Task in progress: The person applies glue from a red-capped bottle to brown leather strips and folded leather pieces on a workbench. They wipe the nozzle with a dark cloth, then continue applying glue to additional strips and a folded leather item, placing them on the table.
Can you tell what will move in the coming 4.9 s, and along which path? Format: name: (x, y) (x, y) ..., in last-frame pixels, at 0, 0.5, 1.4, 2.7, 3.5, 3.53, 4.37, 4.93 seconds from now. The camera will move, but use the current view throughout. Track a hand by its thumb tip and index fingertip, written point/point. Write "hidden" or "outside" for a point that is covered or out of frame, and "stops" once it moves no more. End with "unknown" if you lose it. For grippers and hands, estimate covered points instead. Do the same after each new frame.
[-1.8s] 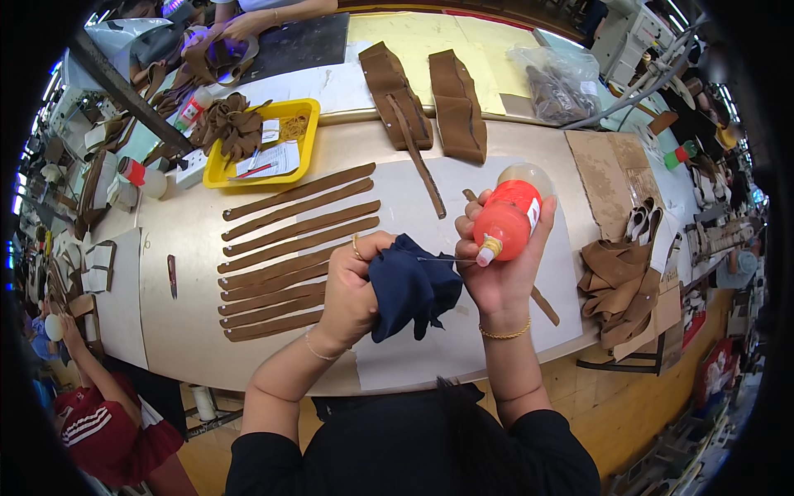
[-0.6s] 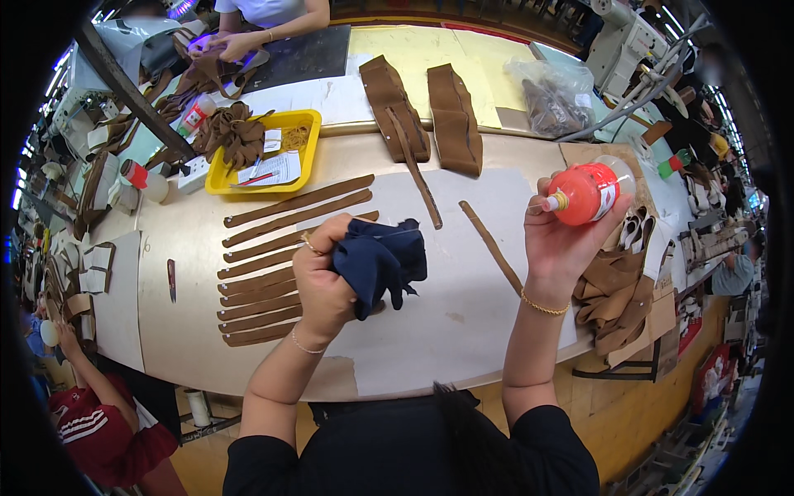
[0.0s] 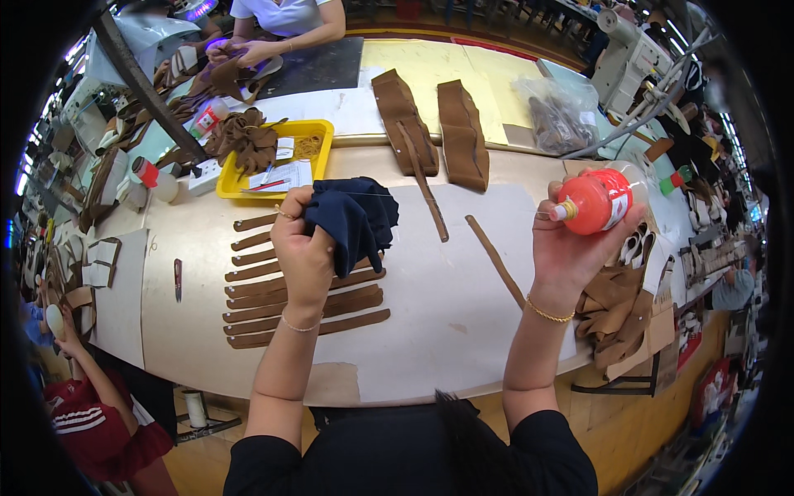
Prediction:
glue bottle with red label: (598, 200) (595, 184) (528, 172) (518, 181) (536, 191) (533, 191) (575, 227) (590, 244)
dark blue cloth: (354, 219) (337, 206) (413, 270) (388, 267) (188, 191) (190, 193) (190, 231) (208, 224)
left hand: (336, 201)/(329, 197) (323, 203)/(318, 187) (394, 248)/(414, 235) (385, 238)/(396, 238) (152, 182)/(154, 168) (154, 186)/(154, 171) (236, 198)/(228, 177) (482, 263)/(487, 238)
right hand: (645, 211)/(590, 171) (640, 195)/(589, 154) (587, 169)/(521, 137) (571, 168)/(499, 153) (567, 173)/(506, 171) (567, 175)/(506, 174) (605, 224)/(565, 211) (612, 240)/(583, 230)

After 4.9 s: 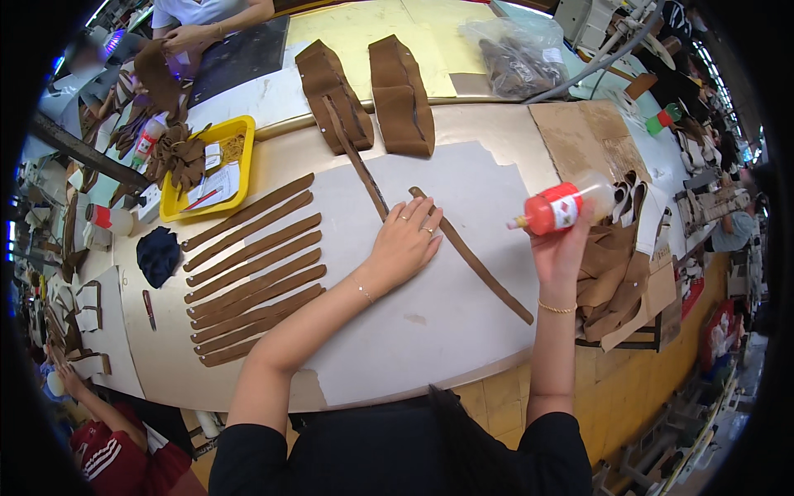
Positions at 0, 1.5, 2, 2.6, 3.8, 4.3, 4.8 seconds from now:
glue bottle with red label: (564, 206) (439, 146) (440, 148) (439, 143) (451, 164) (468, 185) (480, 210)
right hand: (591, 200)/(554, 189) (416, 168)/(428, 148) (414, 173)/(430, 147) (415, 159)/(430, 146) (431, 183)/(444, 167) (447, 208)/(460, 188) (461, 237)/(473, 209)

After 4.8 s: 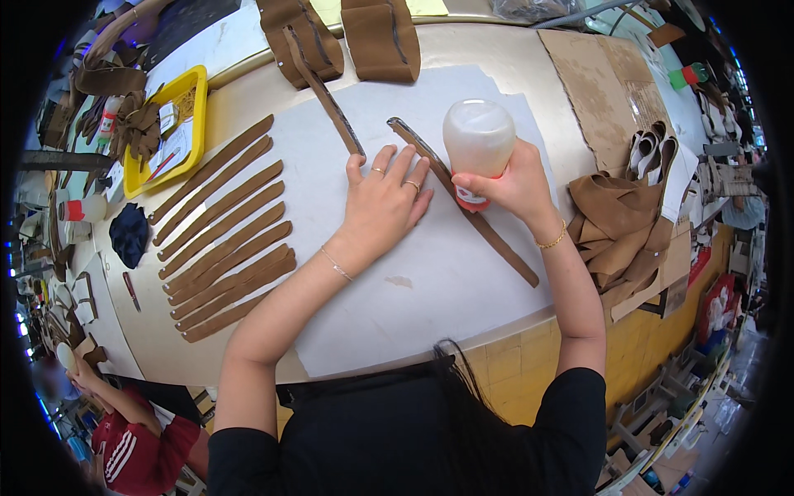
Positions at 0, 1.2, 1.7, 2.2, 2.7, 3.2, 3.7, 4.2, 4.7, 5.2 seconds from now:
glue bottle with red label: (478, 149) (513, 171) (521, 197) (538, 222) (565, 248) (577, 258) (585, 273) (646, 281) (642, 262) (649, 246)
left hand: (425, 192)/(423, 161) (470, 269)/(478, 239) (469, 268)/(478, 238) (469, 266)/(478, 237) (474, 278)/(489, 249) (493, 311)/(512, 287) (493, 310)/(509, 288) (418, 239)/(427, 214) (377, 176)/(376, 150) (383, 142)/(378, 118)
right hand: (452, 183)/(469, 147) (484, 203)/(497, 174) (495, 233)/(511, 192) (510, 256)/(528, 214) (541, 272)/(551, 244) (557, 276)/(562, 249) (594, 288)/(581, 254) (674, 285)/(641, 260) (670, 261)/(632, 240) (654, 242)/(644, 215)

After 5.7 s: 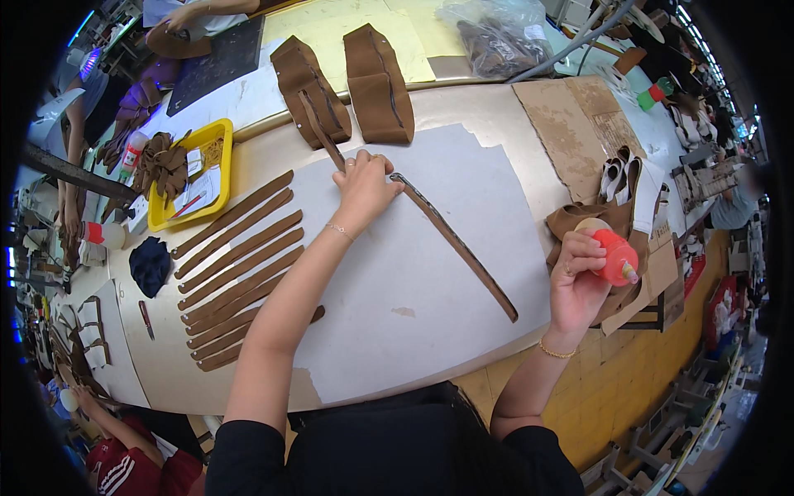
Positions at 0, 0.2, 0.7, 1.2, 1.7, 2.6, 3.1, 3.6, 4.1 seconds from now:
glue bottle with red label: (609, 253) (607, 251) (604, 251) (597, 240) (576, 223) (518, 215) (618, 304) (683, 233) (654, 185)
narrow brown leather strip: (458, 246) (458, 246) (459, 247) (463, 216) (432, 107) (435, 95) stops
left hand: (400, 187)/(387, 173) (400, 188)/(389, 175) (404, 184)/(401, 166) (446, 132)/(454, 95) (425, 31)/(415, 4) (179, 191)/(199, 195) (448, 275)/(447, 262) (495, 329)/(497, 312) (411, 286)/(414, 268)
right hand: (616, 251)/(598, 231) (615, 251)/(596, 231) (608, 249)/(593, 230) (615, 242)/(586, 224) (603, 226)/(567, 207) (557, 209)/(520, 201) (639, 315)/(616, 290) (700, 241)/(678, 210) (682, 207)/(657, 169)

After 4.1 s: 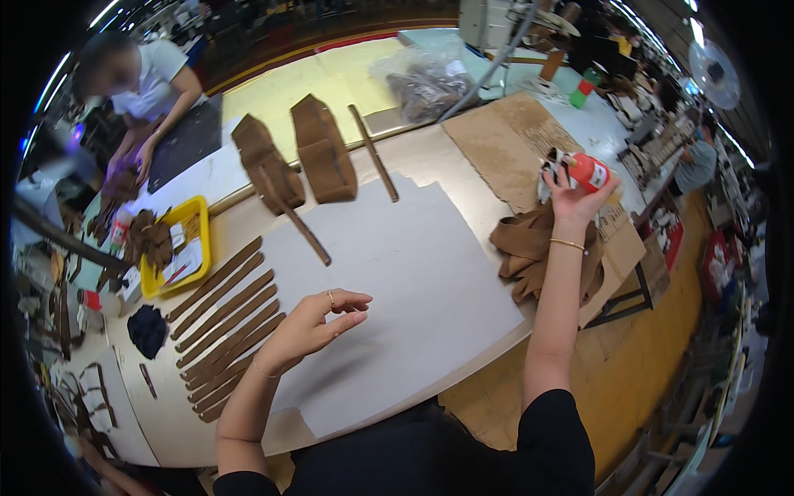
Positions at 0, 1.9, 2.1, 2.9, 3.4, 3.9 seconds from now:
glue bottle with red label: (587, 172) hidden (713, 224) (637, 160) (552, 190) (510, 217)
wide brown leather loops with white lining: (546, 223) hidden (466, 296) (445, 235) (390, 201) (377, 206)
left hand: (364, 316)/(367, 302) (412, 348)/(425, 315) (406, 398)/(410, 369) (376, 348)/(366, 345) (401, 175)/(370, 99) (337, 133)/(341, 88)

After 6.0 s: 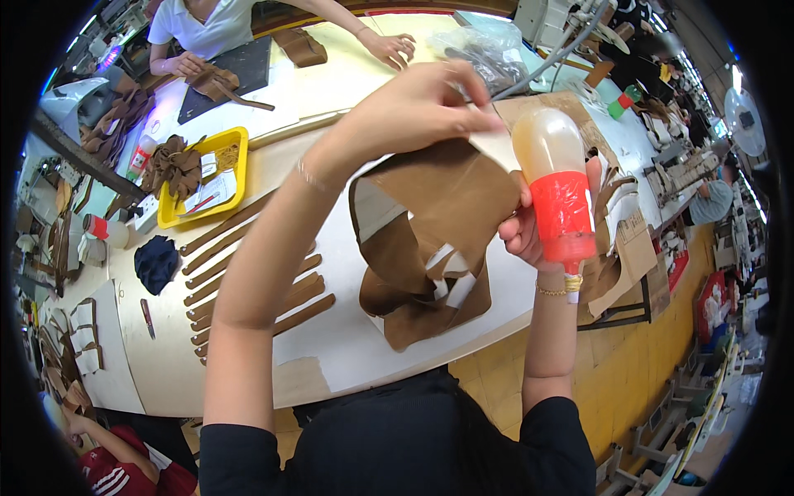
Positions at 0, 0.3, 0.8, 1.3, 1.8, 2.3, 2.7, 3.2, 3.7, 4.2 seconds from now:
glue bottle with red label: (557, 192) (545, 186) (490, 239) (561, 193) (528, 174) (522, 149) (624, 43) (498, 213) (541, 149) (518, 115)
wide brown leather loops with white lining: (428, 229) (438, 244) (410, 236) (415, 251) (420, 274) (425, 251) (479, 116) (401, 180) (400, 245) (401, 256)
left hand: (497, 121)/(466, 113) (373, 191)/(415, 240) (390, 166)/(419, 171) (419, 291)/(426, 227) (420, 297)/(433, 264) (357, 149)/(373, 169) (393, 100)/(474, 154) (356, 88)/(399, 95) (416, 249)/(417, 216) (422, 304)/(425, 248)
right hand: (598, 158)/(533, 191) (574, 156)/(520, 185) (527, 203)/(465, 246) (610, 181)/(534, 180) (569, 138)/(479, 148) (559, 109)/(485, 145) (661, 26)/(577, 15) (542, 175)/(464, 208) (596, 143)/(521, 130) (567, 109)/(515, 86)

